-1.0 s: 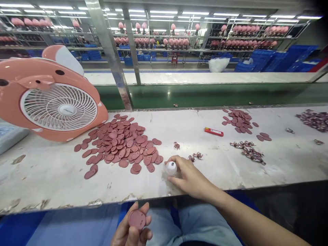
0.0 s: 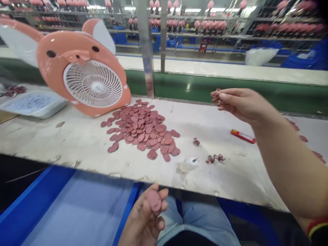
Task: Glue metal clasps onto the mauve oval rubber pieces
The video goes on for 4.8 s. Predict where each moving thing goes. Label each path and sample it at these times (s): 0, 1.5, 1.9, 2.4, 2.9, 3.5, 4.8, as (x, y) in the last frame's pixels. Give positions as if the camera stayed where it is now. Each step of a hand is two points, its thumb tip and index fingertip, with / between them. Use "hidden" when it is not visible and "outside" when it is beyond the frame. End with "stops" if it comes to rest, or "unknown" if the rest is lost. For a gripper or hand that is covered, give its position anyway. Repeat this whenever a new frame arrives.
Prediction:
mauve oval rubber piece: (154, 200) (162, 244) outside outside outside (143, 239) (94, 179)
small metal clasp: (217, 97) hidden hidden hidden hidden hidden (85, 181)
left hand: (150, 200)/(152, 190) (158, 243)/(168, 224) outside/(171, 245) outside/(168, 239) outside/(162, 234) (137, 237)/(150, 227) (97, 173)/(96, 173)
right hand: (220, 93)/(208, 99) outside outside outside outside outside/(135, 245) unknown

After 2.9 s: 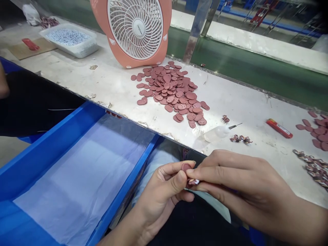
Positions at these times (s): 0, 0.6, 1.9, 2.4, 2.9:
mauve oval rubber piece: (188, 173) (174, 166) (116, 126) hidden hidden
small metal clasp: (193, 182) (175, 165) (112, 123) hidden hidden
left hand: (188, 171)/(193, 166) (170, 162)/(180, 161) (119, 122)/(118, 121) unknown
right hand: (203, 186)/(194, 190) (187, 174)/(176, 161) unknown

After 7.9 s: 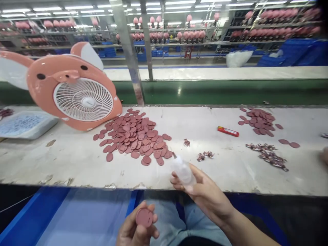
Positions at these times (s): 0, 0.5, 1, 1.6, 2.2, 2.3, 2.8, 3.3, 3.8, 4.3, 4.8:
translucent glue bottle with needle tip: (183, 172) (176, 164) stops
mauve oval rubber piece: hidden hidden (152, 218) (165, 235) (162, 234) (163, 234) (162, 230) (161, 230) (161, 224) (148, 210) (137, 200)
small metal clasp: (187, 143) (187, 143) (190, 147) (171, 226) (167, 236) (167, 235) (166, 239) (164, 239) (163, 234) (153, 215) (138, 196)
small metal clasp: hidden hidden (167, 106) (167, 106) (167, 106) (167, 106) (167, 106) (167, 106) (167, 106) (167, 106) (184, 98)
right hand: (186, 184)/(177, 169) (182, 154)/(183, 145) (188, 147)/(189, 149) (175, 234)/(162, 231) (173, 240)/(154, 240) (173, 239)/(155, 242) (171, 239)/outside (171, 238)/(156, 238) (169, 232)/(159, 243) (176, 116)/(176, 117) (181, 101)/(183, 101)

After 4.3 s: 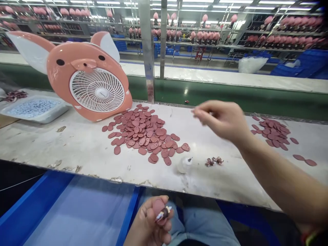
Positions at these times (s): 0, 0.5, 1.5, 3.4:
mauve oval rubber piece: (159, 208) (146, 196) outside hidden
small metal clasp: (163, 214) (146, 190) outside hidden
small metal clasp: (187, 102) (197, 99) (210, 159) (210, 159)
left hand: (154, 208)/(164, 200) (138, 190)/(148, 186) outside (75, 179)/(61, 177)
right hand: (194, 116)/(192, 117) (193, 101)/(195, 102) outside (189, 208)/(187, 203)

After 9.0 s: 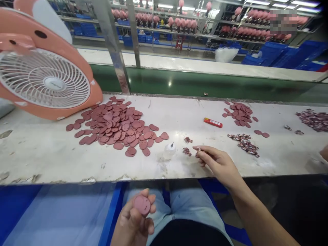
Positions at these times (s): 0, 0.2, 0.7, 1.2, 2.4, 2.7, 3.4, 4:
mauve oval rubber piece: (142, 206) (150, 209) (148, 221) (146, 222) (140, 221) (136, 219) (119, 220) (89, 224)
small metal clasp: (198, 153) (180, 188) (154, 213) (150, 219) (142, 228) (137, 227) (125, 225) (77, 243)
left hand: (141, 202)/(144, 192) (145, 205)/(155, 196) (141, 217)/(156, 223) (141, 216)/(154, 222) (138, 217)/(147, 219) (133, 217)/(144, 217) (96, 225)/(134, 204) (86, 237)/(91, 237)
right hand: (198, 151)/(193, 149) (183, 188)/(172, 182) (157, 217)/(149, 220) (157, 216)/(146, 221) (151, 223)/(140, 229) (146, 220)/(134, 226) (130, 225)/(118, 225) (100, 239)/(84, 245)

